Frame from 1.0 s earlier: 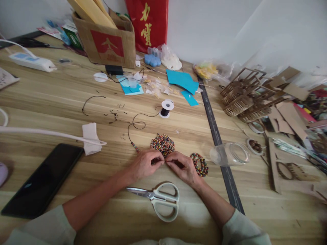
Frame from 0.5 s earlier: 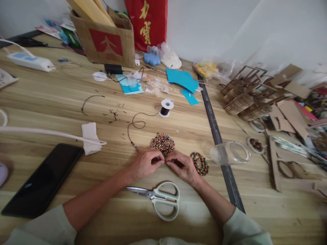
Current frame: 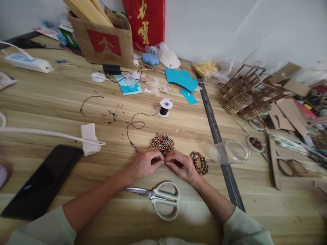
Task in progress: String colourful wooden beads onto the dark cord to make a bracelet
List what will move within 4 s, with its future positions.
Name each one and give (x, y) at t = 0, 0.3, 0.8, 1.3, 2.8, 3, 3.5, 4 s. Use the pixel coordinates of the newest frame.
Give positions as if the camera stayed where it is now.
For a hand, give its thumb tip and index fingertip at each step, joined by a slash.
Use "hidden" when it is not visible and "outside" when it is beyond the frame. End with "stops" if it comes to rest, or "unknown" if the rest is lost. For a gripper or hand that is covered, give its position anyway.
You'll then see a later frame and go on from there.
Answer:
left hand: (161, 161)/(163, 163) (162, 161)/(163, 163) (162, 161)/(165, 162) (162, 162)/(163, 164) (159, 155)/(160, 159) (158, 154)/(160, 157) (161, 157)/(163, 160) (162, 159)/(162, 162)
right hand: (167, 163)/(165, 164) (166, 164)/(164, 164) (167, 163)/(166, 164) (166, 165)/(165, 165) (170, 157)/(167, 156) (168, 157)/(166, 156) (169, 161)/(165, 160) (168, 162)/(164, 161)

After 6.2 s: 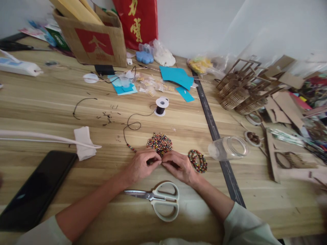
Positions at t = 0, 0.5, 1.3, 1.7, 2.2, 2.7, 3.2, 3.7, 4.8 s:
left hand: (160, 160)/(161, 164) (159, 160)/(162, 162) (160, 161)/(160, 164) (159, 161)/(161, 164) (148, 153)/(156, 154) (162, 166)/(163, 168) (156, 154)/(156, 155) (162, 167)/(161, 171) (159, 159)/(160, 162)
right hand: (164, 164)/(162, 164) (165, 164)/(162, 164) (164, 165)/(163, 164) (164, 166)/(163, 165) (164, 172)/(161, 172) (165, 169)/(163, 168) (167, 157)/(163, 155) (164, 157)/(161, 155) (166, 160)/(163, 160)

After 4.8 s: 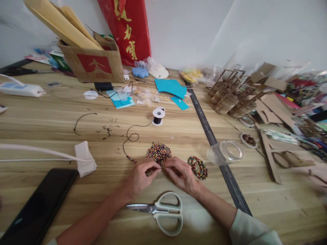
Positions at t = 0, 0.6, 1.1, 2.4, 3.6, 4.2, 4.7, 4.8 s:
left hand: (159, 169)/(161, 171) (160, 169)/(161, 172) (160, 170)/(160, 174) (160, 171)/(162, 174) (159, 170)/(161, 172) (162, 176)/(163, 176) (159, 172)/(159, 177) (157, 169)/(156, 173)
right hand: (166, 169)/(163, 169) (165, 171)/(162, 171) (165, 172)/(162, 171) (165, 172)/(162, 173) (166, 174)/(163, 174) (167, 177)/(163, 176) (169, 172)/(167, 172) (173, 166)/(170, 166)

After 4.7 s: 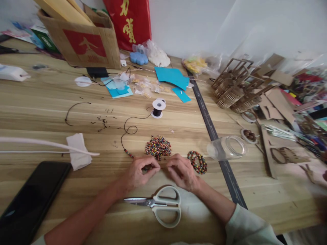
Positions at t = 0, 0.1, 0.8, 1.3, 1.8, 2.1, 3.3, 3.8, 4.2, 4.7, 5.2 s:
left hand: (158, 167)/(158, 172) (156, 164)/(155, 168) (157, 165)/(157, 168) (157, 165)/(159, 169) (157, 166)/(158, 170) (157, 166)/(157, 170) (159, 166)/(160, 169) (159, 166)/(163, 168) (159, 165)/(162, 167) (155, 165)/(162, 166) (161, 172)/(161, 174)
right hand: (169, 167)/(167, 167) (173, 161)/(170, 161) (167, 162)/(163, 161) (166, 167)/(164, 166) (165, 168)/(162, 167) (165, 169)/(162, 167) (164, 169)/(163, 168) (164, 169)/(163, 168) (166, 171)/(164, 171) (168, 176)/(165, 175) (165, 176)/(164, 173)

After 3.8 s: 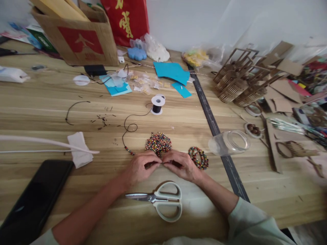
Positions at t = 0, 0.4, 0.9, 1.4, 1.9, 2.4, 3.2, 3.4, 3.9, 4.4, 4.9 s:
dark cord strung with beads: (128, 150) (128, 149) (128, 149) (128, 150) (128, 150) (128, 150) (127, 151) (127, 150) (127, 150) (128, 150) (125, 135)
left hand: (159, 163)/(163, 165) (159, 162)/(162, 164) (154, 162)/(162, 162) (161, 168)/(161, 171) (161, 167)/(161, 170) (160, 166)/(160, 169) (159, 166)/(159, 169) (158, 165)/(158, 168) (159, 167)/(160, 169) (159, 166)/(159, 169) (135, 158)/(134, 159)
right hand: (164, 166)/(163, 165) (166, 168)/(164, 168) (168, 173)/(165, 171) (165, 172)/(164, 169) (163, 172)/(163, 170) (167, 167)/(164, 169) (165, 168)/(162, 168) (165, 169)/(162, 167) (165, 168)/(163, 169) (168, 167)/(165, 168) (169, 157)/(163, 153)

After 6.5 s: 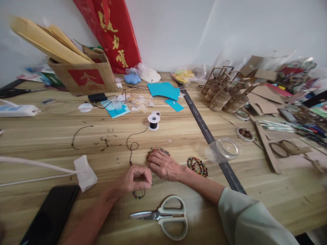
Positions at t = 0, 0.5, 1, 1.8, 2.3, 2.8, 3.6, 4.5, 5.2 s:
left hand: (152, 186)/(147, 187) (155, 184)/(150, 184) (157, 178)/(157, 181) (156, 178)/(157, 181) (157, 178)/(157, 181) (157, 174)/(157, 178) (158, 178)/(158, 181) stops
right hand: (149, 168)/(150, 169) (154, 170)/(153, 165) (166, 174)/(168, 171) (165, 171)/(169, 169) (164, 170)/(164, 171) (162, 170)/(163, 172) (164, 178)/(163, 179) stops

